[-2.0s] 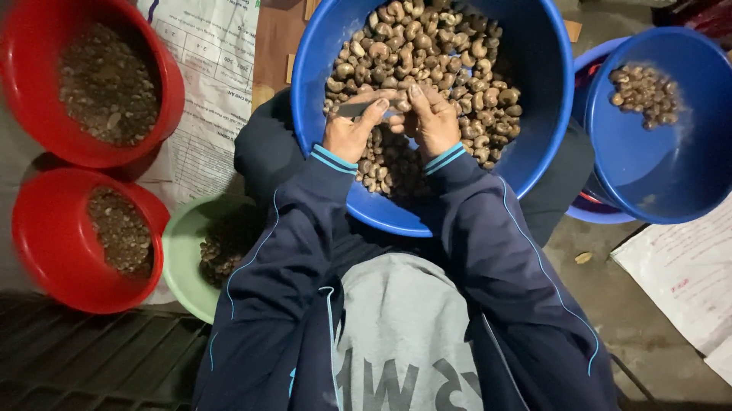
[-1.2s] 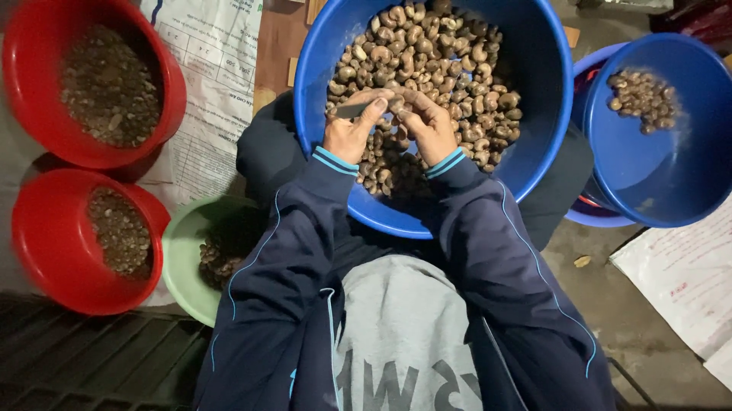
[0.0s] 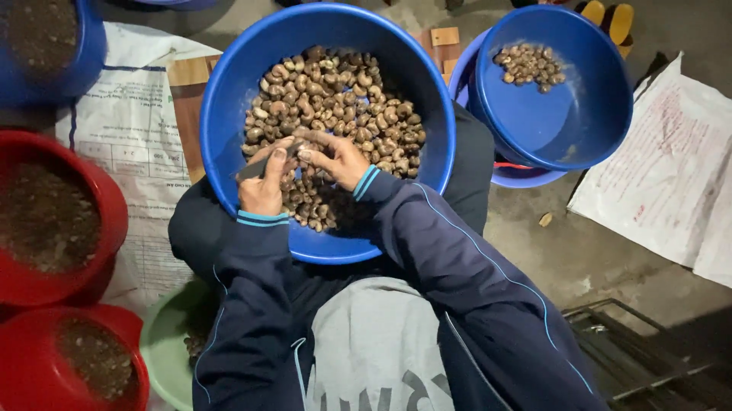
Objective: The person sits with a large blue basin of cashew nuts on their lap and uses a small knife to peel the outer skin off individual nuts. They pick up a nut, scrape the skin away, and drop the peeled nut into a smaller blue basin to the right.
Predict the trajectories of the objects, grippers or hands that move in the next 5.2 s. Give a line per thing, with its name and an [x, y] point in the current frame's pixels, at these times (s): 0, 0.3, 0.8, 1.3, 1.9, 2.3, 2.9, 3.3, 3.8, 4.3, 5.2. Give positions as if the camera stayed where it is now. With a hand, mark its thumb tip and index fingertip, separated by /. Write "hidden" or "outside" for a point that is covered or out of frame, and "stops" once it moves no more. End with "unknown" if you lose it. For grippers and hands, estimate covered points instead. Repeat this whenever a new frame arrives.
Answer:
right hand: [305, 154]/[298, 131] [301, 160]/[299, 138] [298, 157]/[298, 141] [297, 162]/[298, 142] [304, 165]/[305, 144] [299, 168]/[300, 143] [303, 159]/[303, 142] [297, 155]/[296, 140] [297, 163]/[296, 145] [301, 160]/[301, 144] [296, 162]/[305, 145]

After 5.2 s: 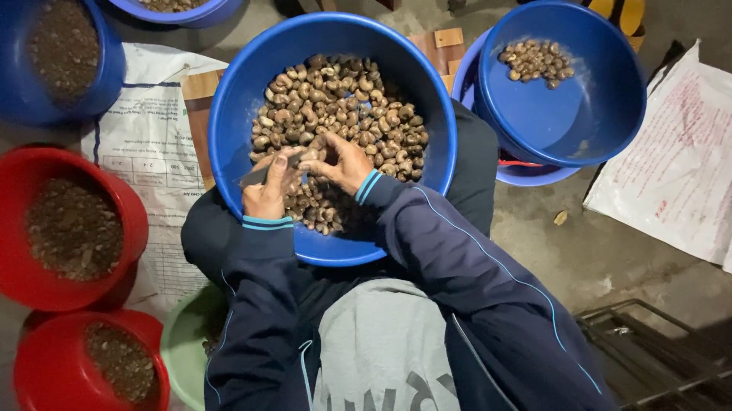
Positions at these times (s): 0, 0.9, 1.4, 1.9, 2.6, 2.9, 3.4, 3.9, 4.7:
small knife: [263, 175] [265, 173] [257, 171] [255, 171] [267, 167] [268, 164] [278, 165] stops
cashew nut: [310, 156] [310, 157] [352, 124] hidden hidden hidden hidden hidden hidden
left hand: [282, 158]/[291, 152] [283, 156]/[292, 153] [269, 147]/[276, 150] [267, 158]/[278, 152] [281, 156]/[284, 148] [283, 153]/[289, 147] [292, 153]/[296, 146] stops
right hand: [305, 167]/[314, 151] [304, 172]/[308, 149] [343, 134]/[353, 114] [533, 144]/[541, 136] [355, 150]/[335, 128] [347, 156]/[342, 150] [323, 157]/[325, 147] [318, 155]/[318, 138] [314, 162]/[318, 143]

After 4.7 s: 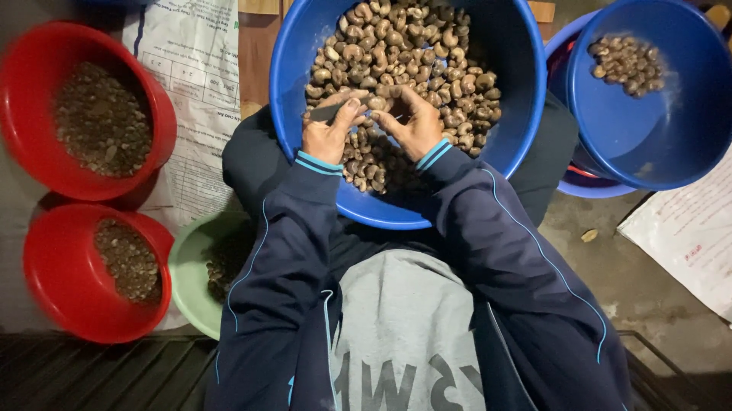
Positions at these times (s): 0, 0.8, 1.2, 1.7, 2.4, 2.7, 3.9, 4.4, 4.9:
right hand: [372, 113]/[380, 92] [370, 114]/[382, 95] [371, 114]/[378, 93] [375, 111]/[381, 97] [372, 115]/[381, 96] [371, 115]/[379, 95] [368, 115]/[375, 101] [375, 107]/[371, 98] [379, 100]/[372, 104]

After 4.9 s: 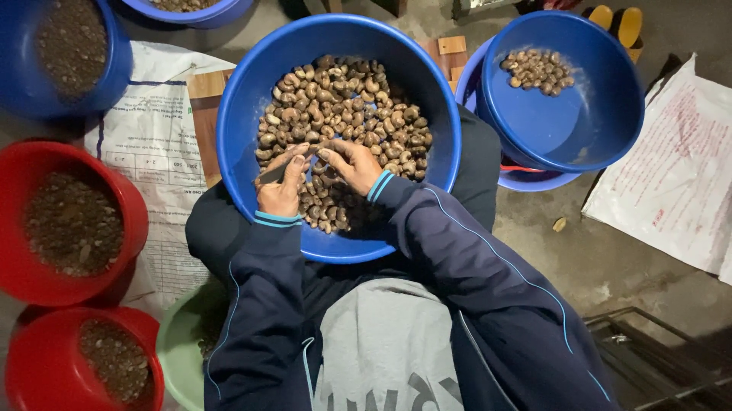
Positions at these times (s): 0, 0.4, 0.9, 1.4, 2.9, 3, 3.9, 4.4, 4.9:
right hand: [325, 151]/[321, 155] [323, 153]/[315, 147] [320, 160]/[316, 141] [318, 162]/[319, 143] [317, 166]/[324, 145] stops

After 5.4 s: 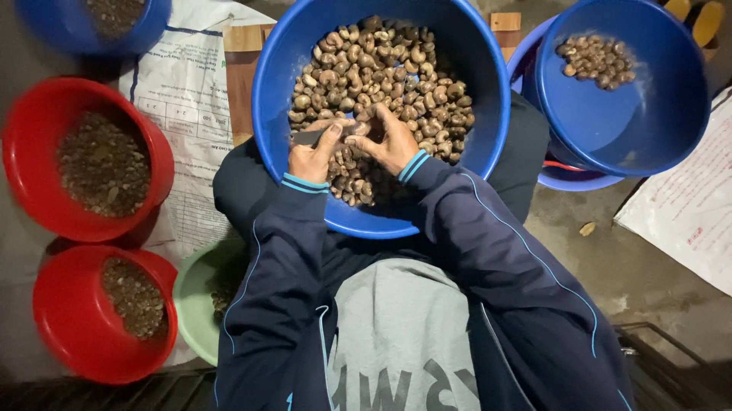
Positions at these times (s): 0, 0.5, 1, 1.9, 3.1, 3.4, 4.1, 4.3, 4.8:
small knife: [313, 136] [301, 129] [301, 124] [295, 120] [302, 124] [303, 123] [315, 128] stops
cashew nut: [359, 129] [467, 79] hidden hidden hidden hidden hidden hidden hidden
left hand: [342, 124]/[348, 121] [316, 118]/[324, 112] [310, 112]/[323, 106] [303, 110]/[309, 97] [316, 109]/[324, 104] [317, 108]/[325, 104] [330, 115]/[336, 108] [335, 115]/[340, 110] [335, 109]/[338, 104]
right hand: [347, 140]/[358, 118] [455, 86]/[475, 64] [618, 105]/[622, 107] [353, 149]/[355, 140] [355, 152]/[344, 141] [352, 152]/[348, 143] [357, 120]/[357, 107] [352, 128]/[353, 106] [351, 119]/[351, 104]

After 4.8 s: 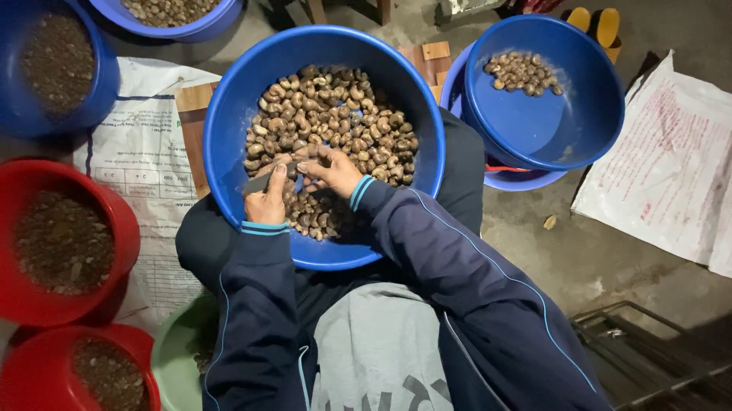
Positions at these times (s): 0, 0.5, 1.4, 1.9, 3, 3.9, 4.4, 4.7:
left hand: [281, 160]/[285, 154] [287, 168]/[287, 162] [291, 171]/[296, 161] [295, 171]/[301, 165] [279, 169]/[283, 160] stops
right hand: [300, 166]/[299, 152] [306, 164]/[301, 152] [303, 174]/[304, 154] [305, 173]/[302, 156] [304, 162]/[299, 154] [301, 170]/[303, 159] [303, 169]/[300, 156] [301, 170]/[307, 164]

